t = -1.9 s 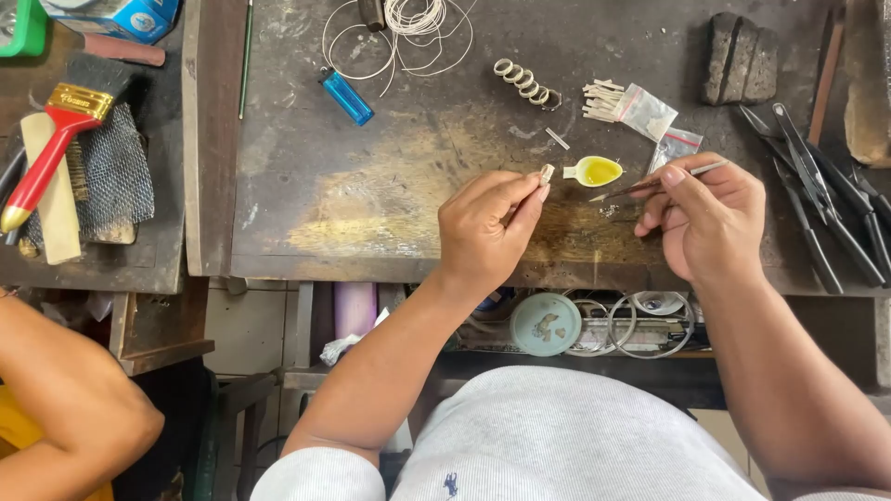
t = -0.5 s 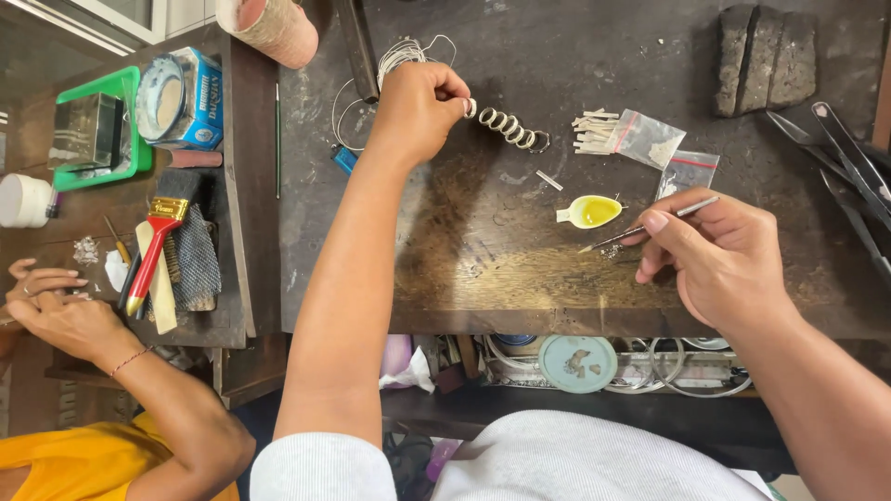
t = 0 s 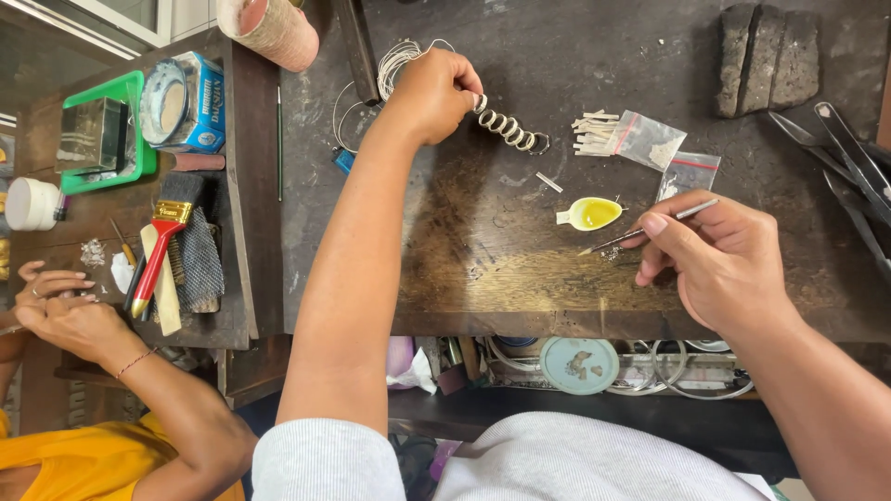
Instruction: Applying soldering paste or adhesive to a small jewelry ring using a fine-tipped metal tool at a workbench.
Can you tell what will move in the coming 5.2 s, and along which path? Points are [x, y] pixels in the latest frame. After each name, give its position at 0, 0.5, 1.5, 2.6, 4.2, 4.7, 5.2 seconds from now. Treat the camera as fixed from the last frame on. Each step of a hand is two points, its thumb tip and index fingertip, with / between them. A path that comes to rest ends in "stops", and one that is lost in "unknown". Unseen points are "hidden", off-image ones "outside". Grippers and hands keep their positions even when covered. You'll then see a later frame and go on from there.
left hand: [470, 98]/[478, 102] [460, 98]/[479, 111] [466, 103]/[482, 109] [463, 101]/[481, 109] [131, 295]/[126, 301] unknown
right hand: [649, 219]/[644, 231] [648, 218]/[644, 232] [650, 218]/[646, 231] [647, 219]/[645, 232] [643, 205]/[650, 219] [638, 198]/[650, 206] [649, 198]/[656, 213]

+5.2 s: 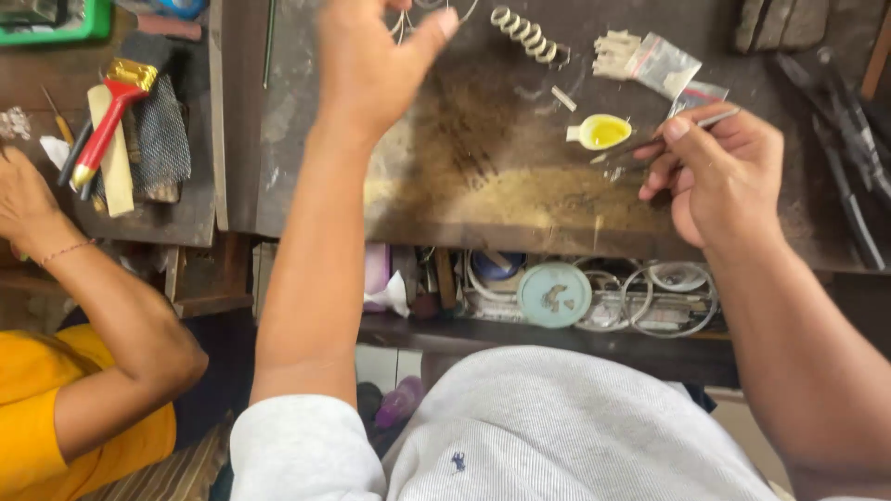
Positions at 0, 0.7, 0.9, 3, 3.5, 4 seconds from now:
thin fine-tipped metal tool: [664, 136] [659, 139] [657, 139] [658, 132] [647, 128] [650, 138]
coil of silver wire: hidden outside outside [337, 26] stops
left hand: [453, 34]/outside [415, 5]/outside outside [597, 240]/[659, 214] unknown

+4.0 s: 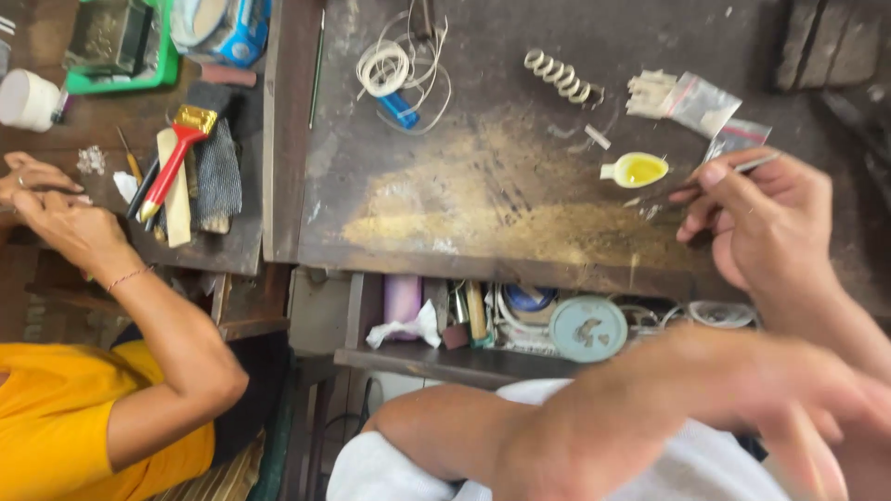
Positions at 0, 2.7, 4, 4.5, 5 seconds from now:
thin fine-tipped metal tool: [703, 180] outside outside outside outside
right hand: [699, 166]/[706, 179] outside outside outside outside

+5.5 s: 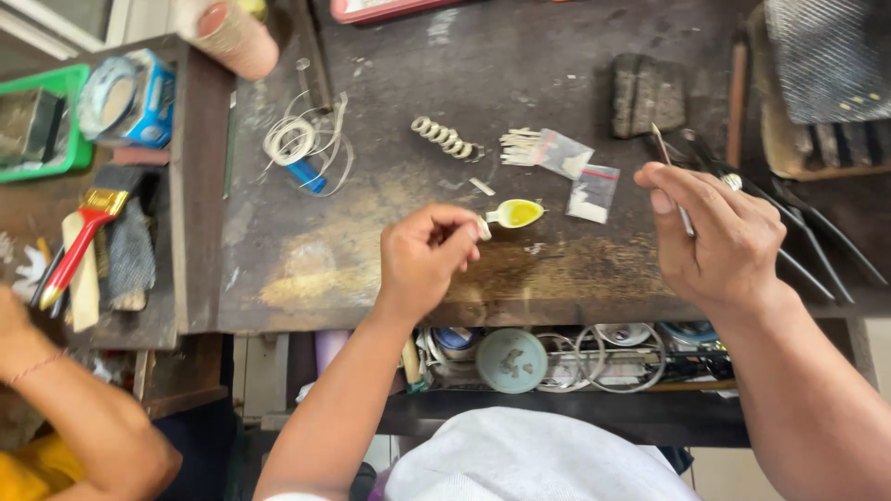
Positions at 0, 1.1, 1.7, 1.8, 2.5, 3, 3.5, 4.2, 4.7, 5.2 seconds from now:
silver ring: [483, 228] [466, 220] [463, 225] [462, 224] [466, 229] [456, 232] [440, 222] hidden hidden hidden
thin fine-tipped metal tool: [672, 178] [630, 157] [612, 157] [613, 153] [607, 169] [618, 163] [618, 169] [679, 153] stops
left hand: [481, 232]/[486, 235] [457, 217]/[458, 210] [456, 216]/[457, 209] [455, 216]/[458, 210] [460, 220]/[462, 215] [453, 222]/[453, 216] [432, 216]/[434, 215] [495, 207]/[488, 184] [545, 167]/[558, 119] [555, 156]/[571, 127]
right hand: [666, 190]/[649, 175] [632, 171]/[615, 158] [607, 163]/[606, 147] [610, 162]/[608, 146] [612, 198]/[586, 175] [611, 177]/[598, 161] [613, 178]/[605, 159] [670, 166]/[658, 141] stops

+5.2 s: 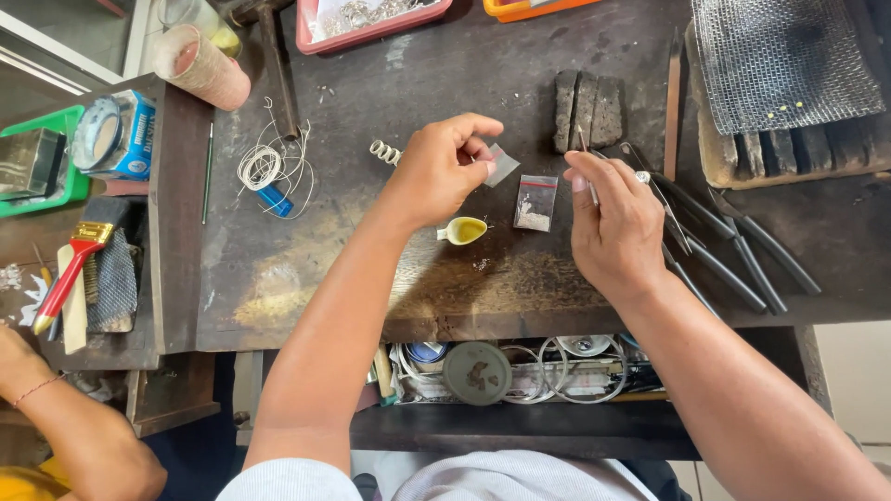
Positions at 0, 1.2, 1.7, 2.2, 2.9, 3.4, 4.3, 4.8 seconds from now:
thin fine-tipped metal tool: [588, 164] [533, 260] [526, 257] [520, 255] [546, 210] [523, 244] [517, 235] [529, 232]
larger clear zip bag: [497, 164] [455, 262] [466, 276] [461, 279] [445, 253] [451, 259] stops
small zip bag of white bits: [536, 203] [536, 203] [536, 203] [536, 203] [515, 213] [489, 264] [477, 266] [486, 260]
left hand: [485, 168]/[499, 140] [421, 247]/[453, 235] [442, 279]/[470, 245] [446, 275]/[455, 271] [413, 242]/[434, 241] [420, 248]/[445, 239] [453, 277]/[456, 244] [430, 257]/[453, 239]
right hand: [580, 175]/[565, 157] [510, 247]/[502, 233] [462, 296]/[449, 279] [495, 250]/[490, 239] [529, 212]/[520, 209] [492, 253]/[489, 248] [477, 246]/[477, 229] [489, 242]/[486, 221]

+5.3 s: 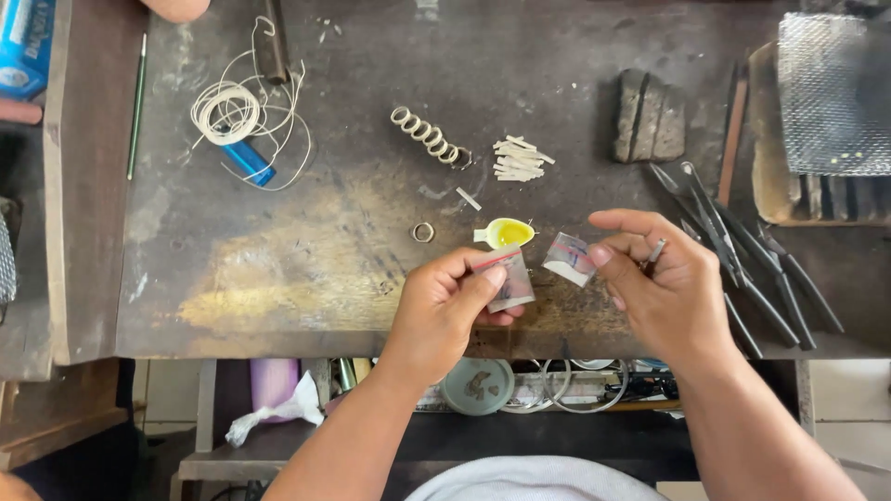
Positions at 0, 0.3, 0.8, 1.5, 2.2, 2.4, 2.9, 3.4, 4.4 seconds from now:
thin fine-tipped metal tool: [654, 255] [640, 260] [638, 265] [642, 265] [621, 272] [619, 276] [625, 280] [634, 310] [592, 288]
larger clear zip bag: [507, 280] [509, 281] [510, 306] [543, 404] [592, 360] [594, 359] hidden hidden hidden
small zip bag of white bits: [571, 259] [586, 237] [594, 246] [602, 245] [596, 253] [594, 257] [598, 257] [575, 276] [509, 304]
left hand: [499, 273]/[515, 259] [505, 284]/[512, 279] [514, 298]/[521, 282] [531, 414]/[541, 398] [559, 365]/[589, 344] [564, 367]/[592, 346] [589, 365]/[574, 366] [539, 337]/[544, 316] [495, 313]/[501, 290]
right hand: [594, 250]/[594, 223] [604, 245]/[607, 212] [611, 250]/[609, 230] [623, 245]/[622, 225] [628, 257]/[617, 233] [624, 258]/[615, 235] [624, 259]/[617, 234] [594, 281]/[582, 270] [528, 301]/[523, 279]

